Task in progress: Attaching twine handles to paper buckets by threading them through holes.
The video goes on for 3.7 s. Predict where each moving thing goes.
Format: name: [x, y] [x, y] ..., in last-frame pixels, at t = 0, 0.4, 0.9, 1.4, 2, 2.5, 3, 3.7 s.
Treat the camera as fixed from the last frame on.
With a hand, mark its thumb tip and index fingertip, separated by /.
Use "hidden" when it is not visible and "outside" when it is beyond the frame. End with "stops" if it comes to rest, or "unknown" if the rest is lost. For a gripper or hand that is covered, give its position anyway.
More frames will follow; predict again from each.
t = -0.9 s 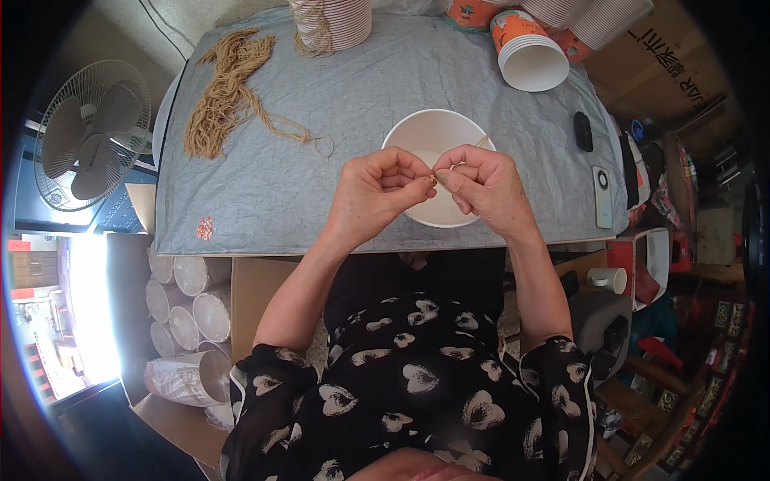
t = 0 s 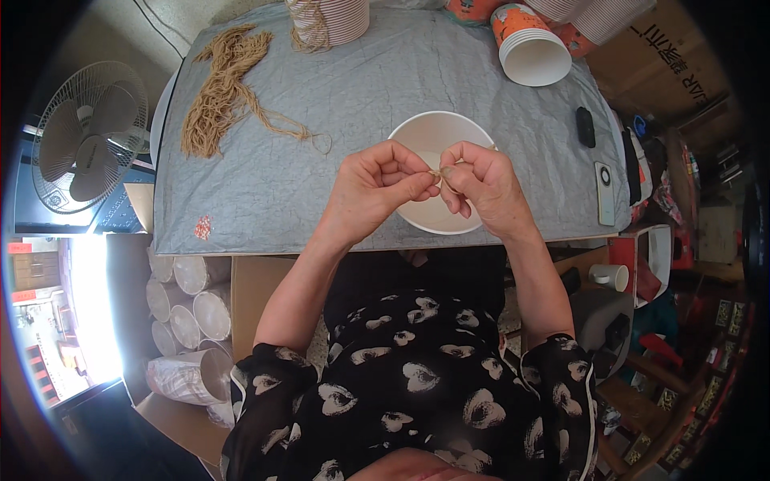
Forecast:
short tan twine handle: [439, 174] [436, 173] [439, 170] [439, 171] [443, 170] [439, 171] [436, 166] [443, 154]
left hand: [426, 177]/[424, 172] [429, 175]/[426, 172] [424, 172]/[425, 162] [428, 171]/[428, 167] [428, 172]/[427, 166] [429, 171]/[428, 166] [426, 172]/[427, 158] [437, 160]/[439, 159]
right hand: [448, 171]/[443, 174] [445, 166]/[439, 170] [449, 167]/[446, 171] [445, 164]/[441, 170] [454, 158]/[447, 165] [446, 160]/[439, 163] [451, 158]/[443, 162] [448, 146]/[443, 147]

